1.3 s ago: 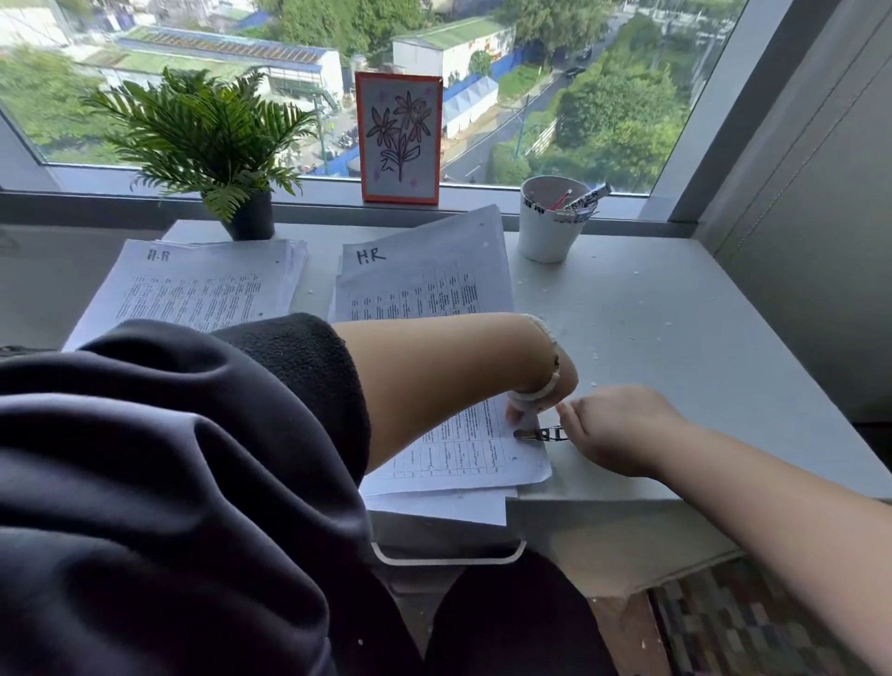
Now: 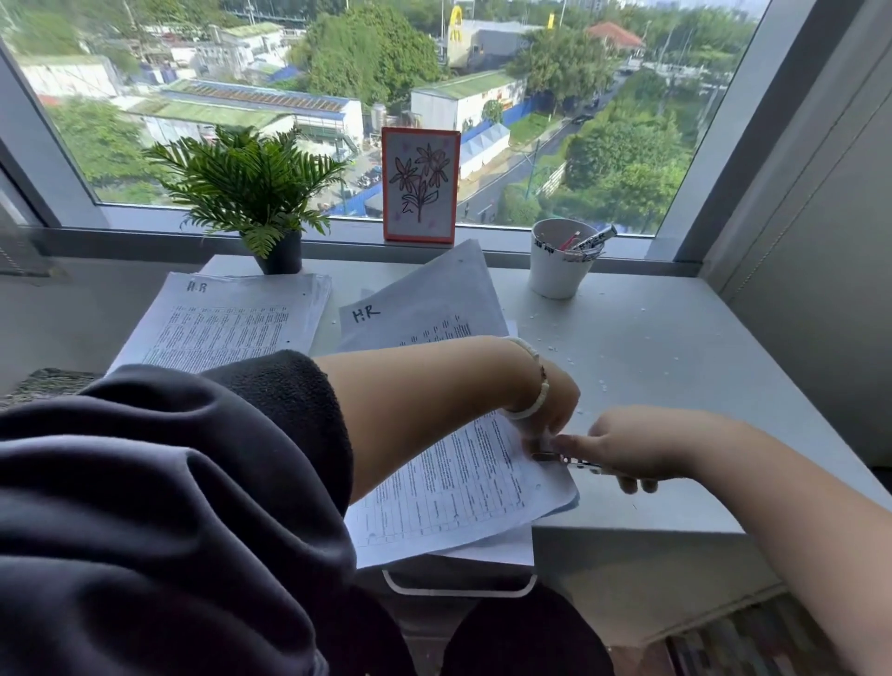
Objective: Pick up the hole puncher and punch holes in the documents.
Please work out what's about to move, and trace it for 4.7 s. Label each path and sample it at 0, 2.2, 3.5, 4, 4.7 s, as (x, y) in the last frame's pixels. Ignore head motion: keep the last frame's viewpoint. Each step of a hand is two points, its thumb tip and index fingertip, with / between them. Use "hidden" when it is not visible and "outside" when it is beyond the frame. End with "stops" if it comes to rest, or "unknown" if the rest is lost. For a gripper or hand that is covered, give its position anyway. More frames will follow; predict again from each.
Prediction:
hole puncher with yellow-green handles: (578, 463) (305, 412) (500, 377) (514, 379) (580, 230)
printed sheets marked HR: (449, 443) (147, 360) (187, 360) stops
printed sheets marked H-R: hidden (394, 362) (411, 387) (432, 379) (436, 158)
left hand: (544, 448)/(535, 434) (72, 427)/(103, 384) (364, 376)/(361, 379) (381, 391)/(376, 375) (388, 242)/(390, 233)
right hand: (540, 437)/(607, 476) (317, 401)/(285, 390) (472, 375)/(477, 374) (489, 374)/(484, 372) (528, 249)/(527, 240)

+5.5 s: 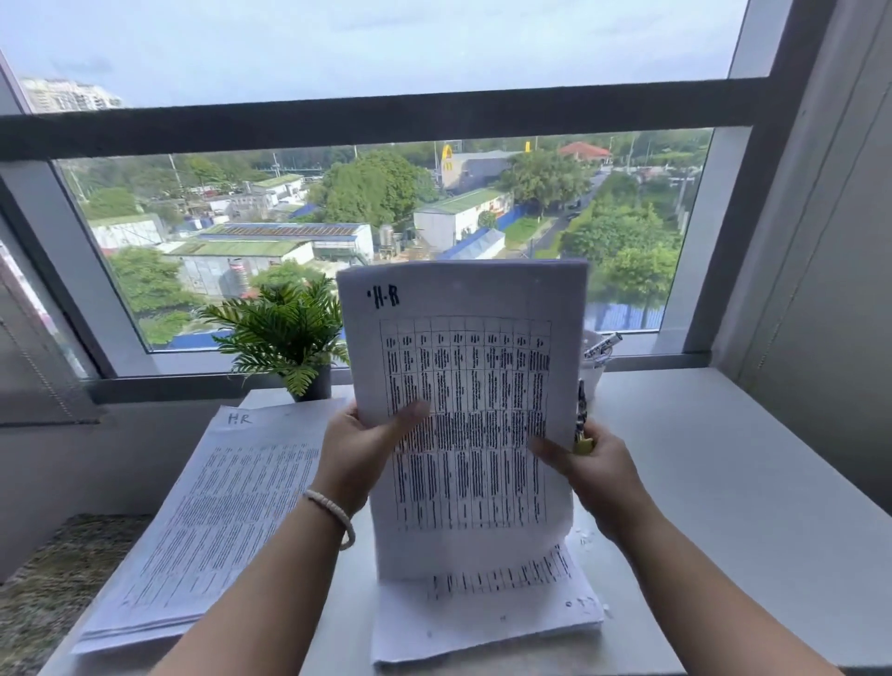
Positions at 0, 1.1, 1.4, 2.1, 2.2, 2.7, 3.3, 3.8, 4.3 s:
hole puncher with yellow-green handles: (583, 429) (631, 491) (603, 456) (605, 460) (611, 463) (607, 473) (581, 471) (598, 487) (596, 493)
printed sheets marked H-R: (467, 418) (492, 544) (483, 536) (480, 543) (478, 543) (485, 558) (476, 574) (506, 590) (504, 606)
left hand: (425, 410)/(415, 394) (435, 547)/(428, 543) (433, 544)/(427, 537) (433, 549)/(433, 537) (431, 551)/(432, 540) (440, 563)/(438, 549) (530, 449)/(526, 405) (550, 469)/(537, 462) (554, 477)/(541, 471)
right hand: (531, 440)/(538, 417) (582, 441)/(612, 500) (591, 417)/(616, 484) (595, 424)/(614, 483) (594, 424)/(610, 486) (591, 434)/(608, 496) (587, 442)/(591, 476) (608, 461)/(617, 498) (609, 477)/(619, 507)

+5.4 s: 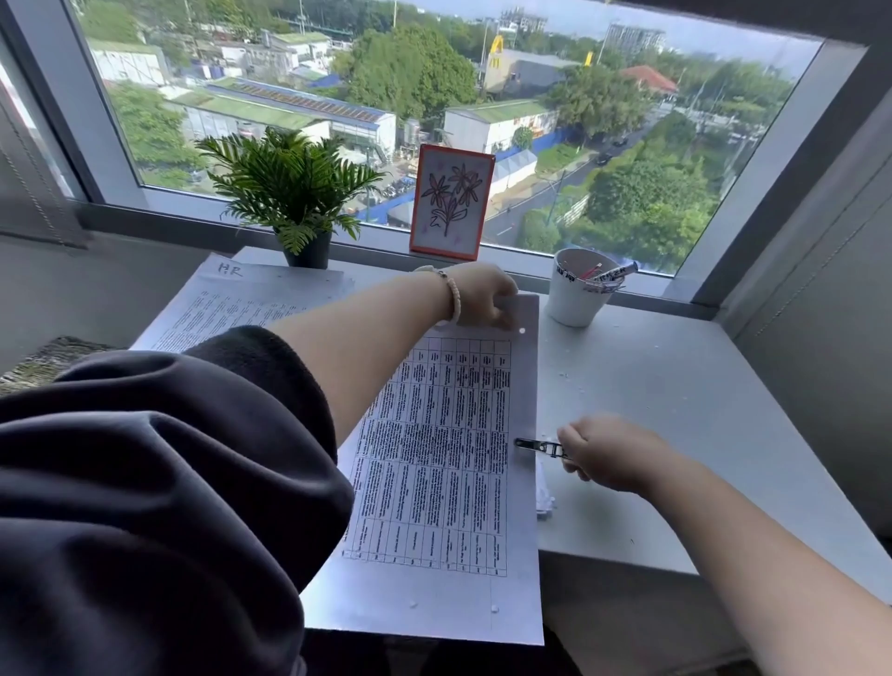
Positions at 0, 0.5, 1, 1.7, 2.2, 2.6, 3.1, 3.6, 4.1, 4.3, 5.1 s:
hole puncher with yellow-green handles: (553, 449) (551, 457) (548, 461) (547, 460) (564, 493) (574, 459) (556, 452) (557, 456) (551, 471) (593, 453) (530, 395)
printed sheets marked H-R: (432, 446) (437, 465) (428, 463) (426, 443) (428, 394) (447, 422) (442, 337) (442, 338) (434, 354) (432, 352) (427, 391)
left hand: (519, 324)/(496, 312) (509, 439)/(525, 415) (515, 458)/(510, 434) (523, 410)/(513, 410) (497, 355)/(487, 348) (530, 432)/(522, 416) (525, 432)/(521, 424) (527, 424)/(529, 421) (533, 439)/(518, 434) (512, 452)/(510, 436) (532, 467)/(539, 477)
right hand: (566, 433)/(577, 469) (566, 425)/(582, 455) (565, 429)/(565, 450) (563, 436)/(578, 467) (584, 476)/(589, 508) (591, 427)/(611, 460) (584, 431)/(580, 455) (590, 434)/(585, 462) (572, 443)/(583, 475) (570, 443)/(605, 487) (510, 412)/(484, 415)

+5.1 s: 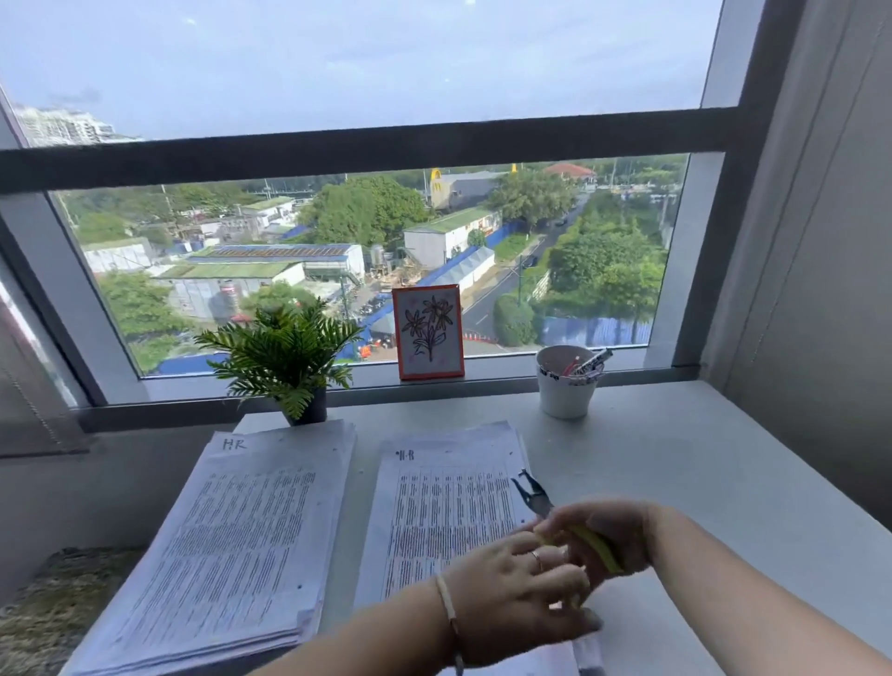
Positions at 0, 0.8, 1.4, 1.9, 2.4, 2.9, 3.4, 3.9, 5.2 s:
hole puncher with yellow-green handles: (551, 514) (554, 431) (538, 478) (460, 490) (385, 502) (313, 513) (504, 475) (544, 514) (557, 498)
printed sheets marked H-R: (449, 530) (450, 385) (464, 411) (367, 453) (285, 488) (215, 519) (213, 534) stops
printed sheets marked IT: (551, 661) (551, 661) (551, 661) (551, 661) (551, 661) (551, 661) (551, 661) (475, 550) (482, 538)
left hand: (575, 600)/(585, 609) (401, 431)/(402, 428) (422, 475)/(413, 499) unknown
right hand: (536, 539)/(512, 547) (535, 449)/(537, 461) (535, 498)/(521, 497) unknown

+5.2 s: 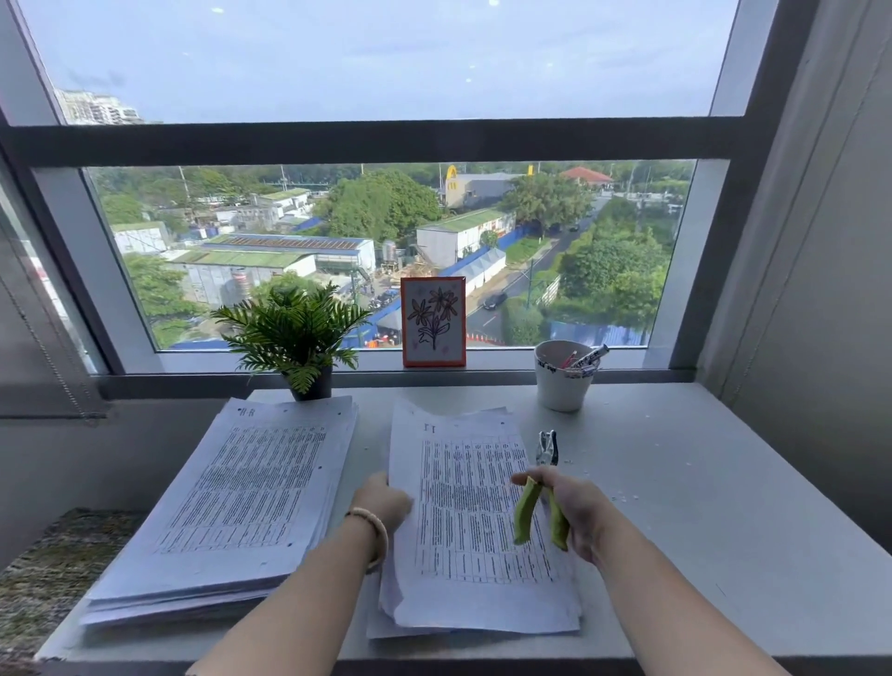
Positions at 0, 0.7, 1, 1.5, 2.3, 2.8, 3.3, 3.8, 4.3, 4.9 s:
hole puncher with yellow-green handles: (545, 478) (552, 376) (541, 399) (610, 377) (626, 391) (575, 389) (577, 394) (582, 405) (594, 401) (561, 418)
printed sheets marked IT: (471, 505) (463, 383) (458, 391) (540, 359) (539, 406) (487, 379) (486, 392) (480, 416) (461, 501) (461, 510)
printed sheet with punched holes: hidden (516, 551) (516, 551) (516, 551) (445, 523) (462, 554) (462, 554) (462, 554) hidden hidden
left hand: (408, 498)/(409, 490) (404, 395)/(402, 385) (418, 400)/(410, 396) (452, 457)/(408, 428) (401, 563)/(364, 567) (447, 375)/(436, 351) (436, 366)/(425, 373) (533, 272)/(515, 259) (499, 364)/(482, 370) (500, 377)/(486, 383)
right hand: (530, 473)/(506, 488) (528, 362)/(512, 370) (520, 388)/(502, 391) (588, 362)/(576, 362) (596, 381)/(591, 394) (549, 383)/(531, 380) (550, 386)/(545, 397) (556, 408)/(531, 407) (568, 409)/(589, 423) (525, 427)/(581, 436)

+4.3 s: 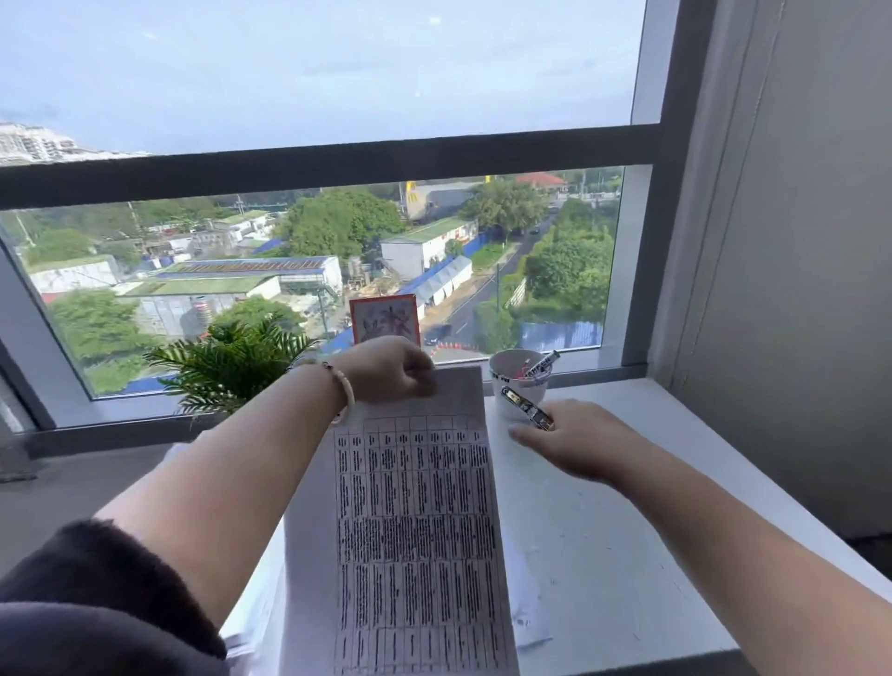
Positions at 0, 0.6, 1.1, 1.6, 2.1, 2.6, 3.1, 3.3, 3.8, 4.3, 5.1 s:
hole puncher with yellow-green handles: (537, 415) (506, 436) (529, 491) (534, 498) (540, 535) (537, 542) (538, 562) (536, 563) (532, 570) (555, 592) (559, 601)
printed sheets marked IT: (407, 537) (410, 546) (440, 589) (454, 596) (439, 566) (437, 553) (446, 587) (446, 589) (438, 592) (406, 536) (416, 498)
left hand: (440, 388)/(424, 396) (444, 400)/(429, 408) (487, 469)/(473, 461) (499, 476)/(486, 466) (472, 429)/(462, 423) (469, 434)/(475, 382) (483, 525)/(489, 506) (493, 528)/(500, 518) (482, 524)/(484, 526) (446, 464)/(443, 467) (511, 560)/(496, 558)
right hand: (512, 427)/(535, 438) (471, 449)/(528, 452) (498, 498)/(552, 509) (503, 507)/(555, 514) (508, 562)/(564, 549) (506, 571)/(559, 551) (508, 588)/(556, 561) (505, 589)/(554, 565) (507, 599)/(562, 574) (530, 639)/(588, 596) (533, 626)/(580, 602)

